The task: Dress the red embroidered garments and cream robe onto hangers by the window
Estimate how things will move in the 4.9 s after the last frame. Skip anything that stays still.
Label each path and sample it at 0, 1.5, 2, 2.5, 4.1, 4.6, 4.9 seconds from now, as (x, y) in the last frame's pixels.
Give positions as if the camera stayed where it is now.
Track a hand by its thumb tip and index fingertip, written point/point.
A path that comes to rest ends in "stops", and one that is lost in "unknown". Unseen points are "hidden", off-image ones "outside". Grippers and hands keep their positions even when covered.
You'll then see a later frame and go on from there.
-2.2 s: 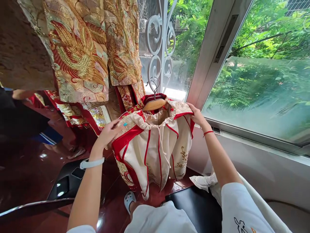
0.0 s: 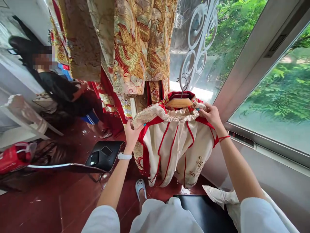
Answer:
cream robe with red trim: (173, 137) (173, 145) (171, 140) (171, 142) (176, 138) (172, 138) (172, 137)
left hand: (144, 124)/(137, 122) (160, 111)/(160, 118) (185, 136)/(182, 134) (187, 150)/(182, 142) (156, 187)/(155, 200) outside (139, 228)/outside

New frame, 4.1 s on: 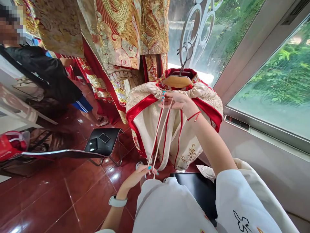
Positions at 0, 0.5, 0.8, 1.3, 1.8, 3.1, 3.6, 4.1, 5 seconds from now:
cream robe with red trim: (173, 122) (169, 121) (169, 121) (171, 124) (170, 125) (166, 127) (168, 127) (164, 126) (167, 126)
left hand: (153, 167)/(152, 178) (136, 207)/(135, 229) (138, 202)/(136, 217) (165, 142)/(161, 128) (168, 112)/(165, 120) (144, 86)/(137, 87) (139, 81)/(134, 82) unknown

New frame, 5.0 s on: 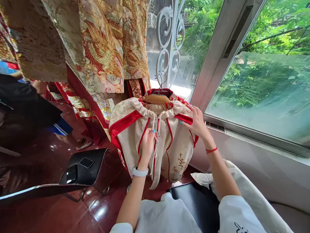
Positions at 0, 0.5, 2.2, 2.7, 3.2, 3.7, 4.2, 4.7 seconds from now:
left hand: (154, 131)/(154, 134) (151, 146)/(150, 153) (158, 138)/(155, 149) (158, 126)/(158, 128) (160, 125)/(156, 131) (157, 124)/(154, 131) (159, 127)/(159, 135) (158, 126)/(157, 132)
right hand: (182, 121)/(186, 108) (155, 123)/(157, 125) (147, 110)/(154, 113) (151, 113)/(152, 119) (159, 121)/(151, 120) (156, 122)/(148, 115) (155, 123)/(150, 118) (158, 123)/(153, 114)

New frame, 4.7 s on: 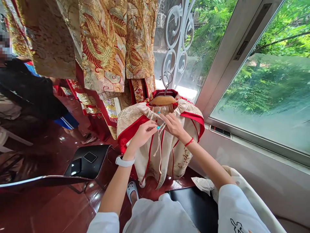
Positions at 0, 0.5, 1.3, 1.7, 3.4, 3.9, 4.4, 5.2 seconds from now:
left hand: (160, 128)/(159, 134) (158, 122)/(162, 121) unknown
right hand: (161, 124)/(156, 115) (169, 116)/(162, 119) (169, 122)/(167, 121) (173, 124)/(167, 122) (185, 110)/(180, 113) (181, 119)/(178, 122) (181, 118)/(178, 118) (176, 121)/(174, 124)

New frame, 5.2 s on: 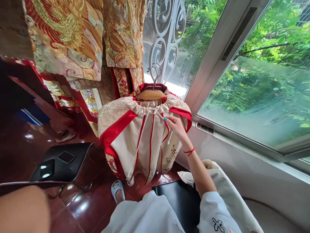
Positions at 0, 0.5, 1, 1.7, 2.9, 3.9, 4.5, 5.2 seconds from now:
right hand: (164, 118)/(162, 121) (163, 119)/(162, 121) (161, 118)/(162, 125) (168, 114)/(163, 114) (155, 109)/(151, 112) (171, 106)/(170, 112) (178, 109)/(176, 106) (194, 120)/(191, 116)

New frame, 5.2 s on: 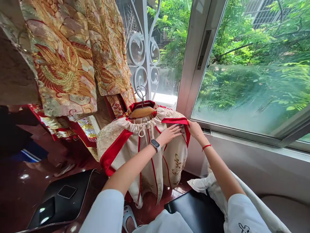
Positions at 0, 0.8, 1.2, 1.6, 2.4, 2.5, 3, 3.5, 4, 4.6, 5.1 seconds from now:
cream robe with red trim: (144, 155) (142, 154) (138, 153) (142, 155) (140, 152) (141, 152) (145, 151) (145, 151) (146, 156) stops
left hand: (172, 135)/(182, 134) (174, 121)/(173, 110) (168, 118)/(165, 116) (169, 120)/(163, 118) (169, 119)/(161, 115) (169, 118)/(162, 115) (170, 117)/(163, 114) (103, 130)/(97, 123) (101, 148)/(103, 148) (98, 144)/(101, 144) (99, 149)/(102, 143)
right hand: (188, 125)/(184, 121) (181, 147)/(179, 133) (183, 138)/(181, 131) (183, 148)/(186, 140) (192, 155)/(191, 155) (195, 151)/(194, 150) (200, 151)/(198, 151) unknown

